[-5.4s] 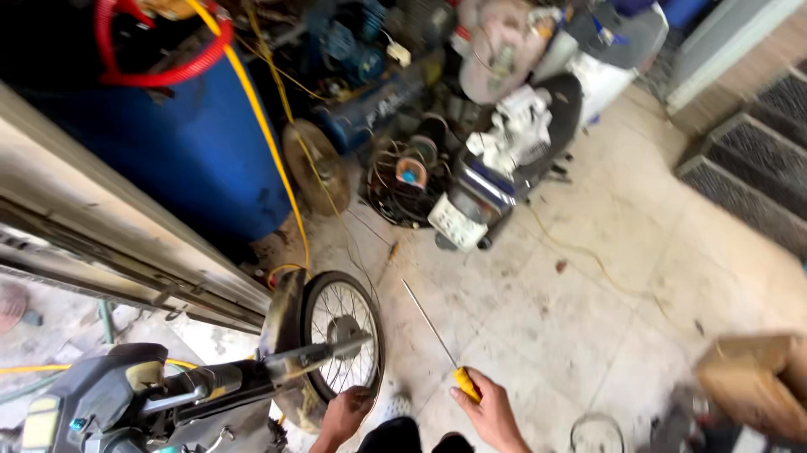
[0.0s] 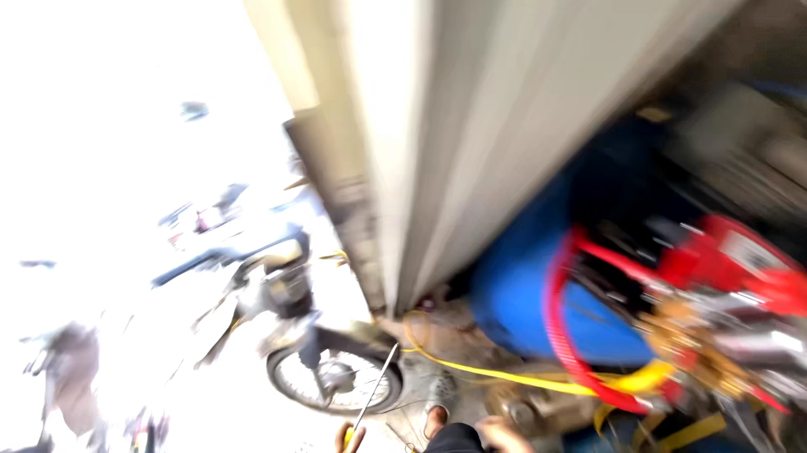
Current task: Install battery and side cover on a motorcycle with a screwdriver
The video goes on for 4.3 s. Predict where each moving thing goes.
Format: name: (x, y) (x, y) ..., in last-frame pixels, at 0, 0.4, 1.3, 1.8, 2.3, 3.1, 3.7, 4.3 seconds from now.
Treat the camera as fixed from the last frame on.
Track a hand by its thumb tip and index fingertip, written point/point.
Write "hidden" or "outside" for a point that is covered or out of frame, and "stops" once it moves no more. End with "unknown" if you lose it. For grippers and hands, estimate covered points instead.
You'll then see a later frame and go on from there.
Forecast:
yellow-handled screwdriver: (367, 403) (195, 439) (20, 420) outside (147, 209) (64, 127) (109, 124) (178, 213)
left hand: (369, 435)/(368, 424) outside (30, 421)/(41, 414) (26, 283)/(27, 283) (11, 182)/(21, 184) (72, 130)/(74, 141) (95, 125)/(92, 123) (168, 209)/(169, 210)
right hand: (476, 424)/(474, 426) (260, 430)/(261, 414) (55, 420)/(42, 413) (29, 295)/(16, 281) (133, 222)/(154, 228) (49, 138)/(66, 144) (119, 213)/(129, 224) (190, 240)/(190, 249)

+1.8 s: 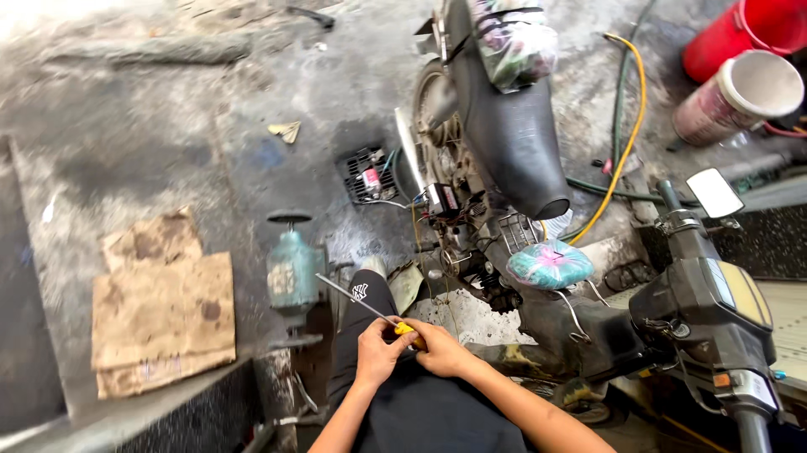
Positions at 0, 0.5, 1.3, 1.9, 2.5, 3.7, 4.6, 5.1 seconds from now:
yellow-handled screwdriver: (375, 311) (438, 209) (374, 91) (402, 87) (411, 187) (428, 190) stops
left hand: (414, 332)/(404, 325) (315, 152)/(319, 152) (381, 95)/(381, 111) (390, 86)/(384, 80) (402, 181)/(398, 179) (418, 178)/(419, 179) stops
right hand: (425, 352)/(395, 322) (435, 230)/(449, 239) (369, 109)/(375, 114) (387, 194)/(391, 207) (421, 223)/(420, 232) (420, 221)/(418, 231) (418, 196)/(422, 206) (415, 211)/(413, 223)

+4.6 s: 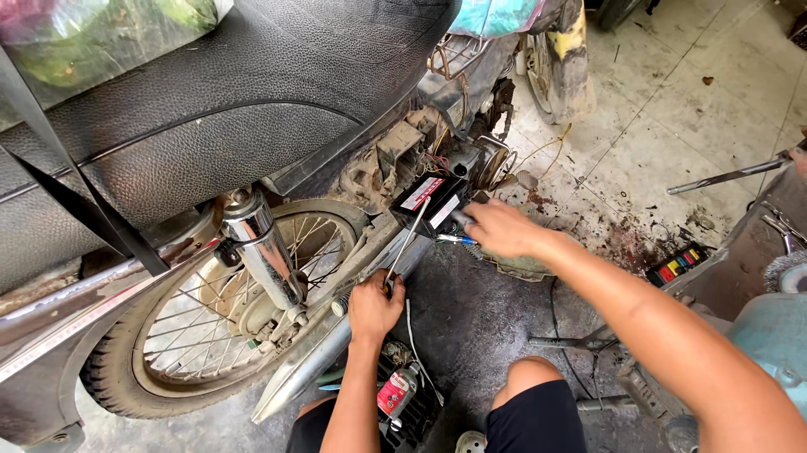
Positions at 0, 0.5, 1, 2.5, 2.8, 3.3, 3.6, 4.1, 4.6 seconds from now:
yellow-handled screwdriver: (403, 248) (406, 246) (409, 248) (389, 259) (395, 262) (403, 252) (391, 260) (401, 264) (399, 267)
black motorcycle battery: (429, 201) (429, 201) (429, 201) (429, 201) (429, 201) (429, 201) (429, 207) (440, 189) (485, 157)
yellow jumper wire with blue clip: (465, 240) (462, 237) (525, 194) hidden hidden hidden hidden hidden hidden
left hand: (395, 280)/(392, 283) (397, 280)/(394, 283) (400, 283)/(394, 284) (398, 283)/(390, 293) (406, 285)/(397, 293) (409, 274)/(406, 268) (396, 280)/(391, 276) (399, 283)/(396, 280) (402, 286)/(397, 282)
right hand: (465, 228)/(466, 221) (461, 247)/(476, 243) (519, 207)/(540, 209) (725, 40)/outside (593, 134)/(595, 113) (491, 216)/(480, 176) (464, 206)/(442, 196) (469, 209)/(458, 172) (523, 173)/(504, 136)

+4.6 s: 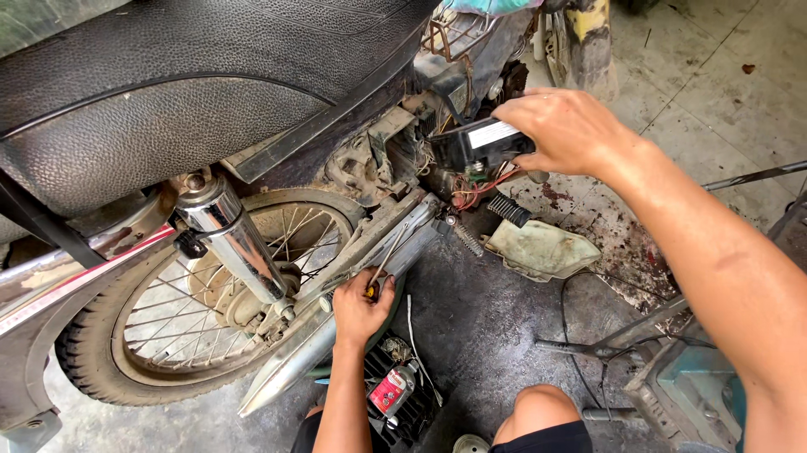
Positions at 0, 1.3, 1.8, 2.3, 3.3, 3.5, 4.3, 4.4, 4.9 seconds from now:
yellow-handled screwdriver: (386, 260) (389, 261) (386, 262) (383, 264) (381, 262) (380, 265) (371, 258) (371, 258) (367, 263)
black motorcycle battery: (479, 145) (438, 171) (404, 153) (408, 149) (392, 139) stops
black starter relay with wires: hidden hidden (430, 238) (430, 238) (431, 241) (431, 241) (362, 164) (364, 162) (345, 179)
right hand: (518, 162)/(497, 121) (448, 190)/(465, 169) (401, 168)/(428, 159) (423, 188)/(450, 157) (420, 252)/(433, 251) (414, 251)/(438, 241) (360, 180)/(358, 149) (358, 178)/(360, 149) (340, 192)/(342, 165)

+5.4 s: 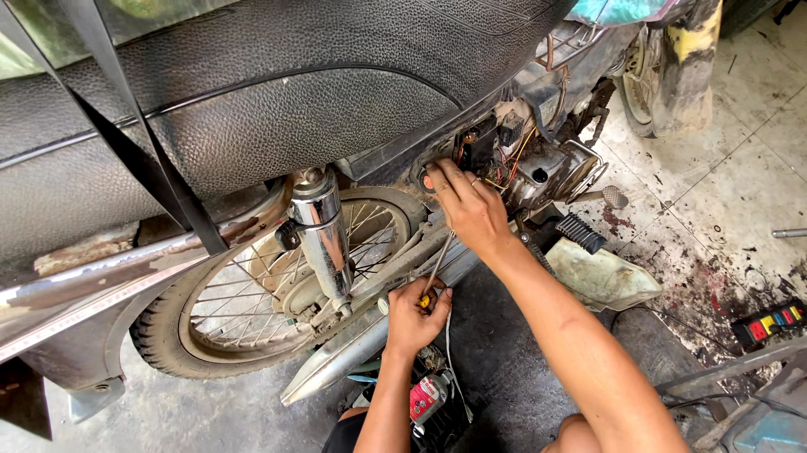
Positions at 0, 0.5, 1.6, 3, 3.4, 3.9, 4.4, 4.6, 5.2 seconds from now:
yellow-handled screwdriver: (438, 268) (434, 267) (425, 267) (434, 267) outside outside outside outside outside
left hand: (446, 290)/(446, 291) (445, 290)/(445, 289) (446, 288)/(446, 292) (449, 295)/(450, 300) outside outside outside outside outside
right hand: (435, 189)/(428, 171) (421, 181)/(425, 164) (426, 184)/(427, 161) (609, 291)/(606, 289) outside/(802, 4) outside outside outside outside

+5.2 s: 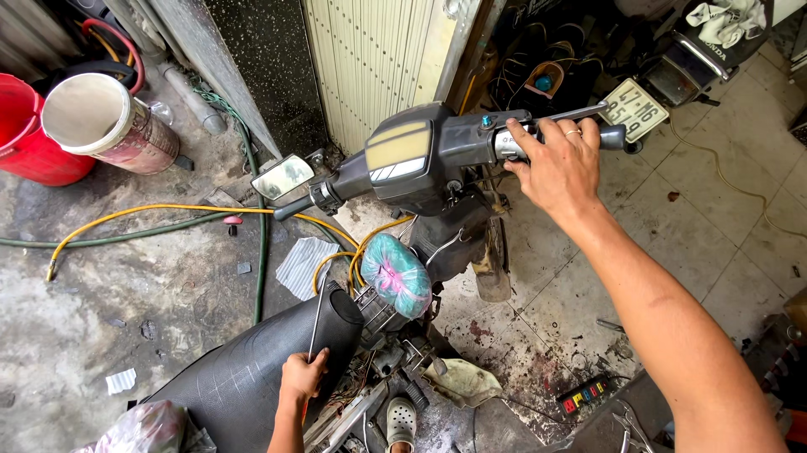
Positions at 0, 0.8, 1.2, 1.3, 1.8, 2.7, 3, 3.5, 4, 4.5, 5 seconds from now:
right hand: (506, 165)/(512, 123) (505, 169)/(524, 120) (504, 170)/(534, 114) (502, 171)/(537, 109) (495, 172)/(530, 113) (496, 173)/(529, 114) (496, 172)/(528, 117) (493, 168)/(526, 123) (566, 171)/(571, 131) (586, 149)/(562, 125) (579, 160)/(576, 131)

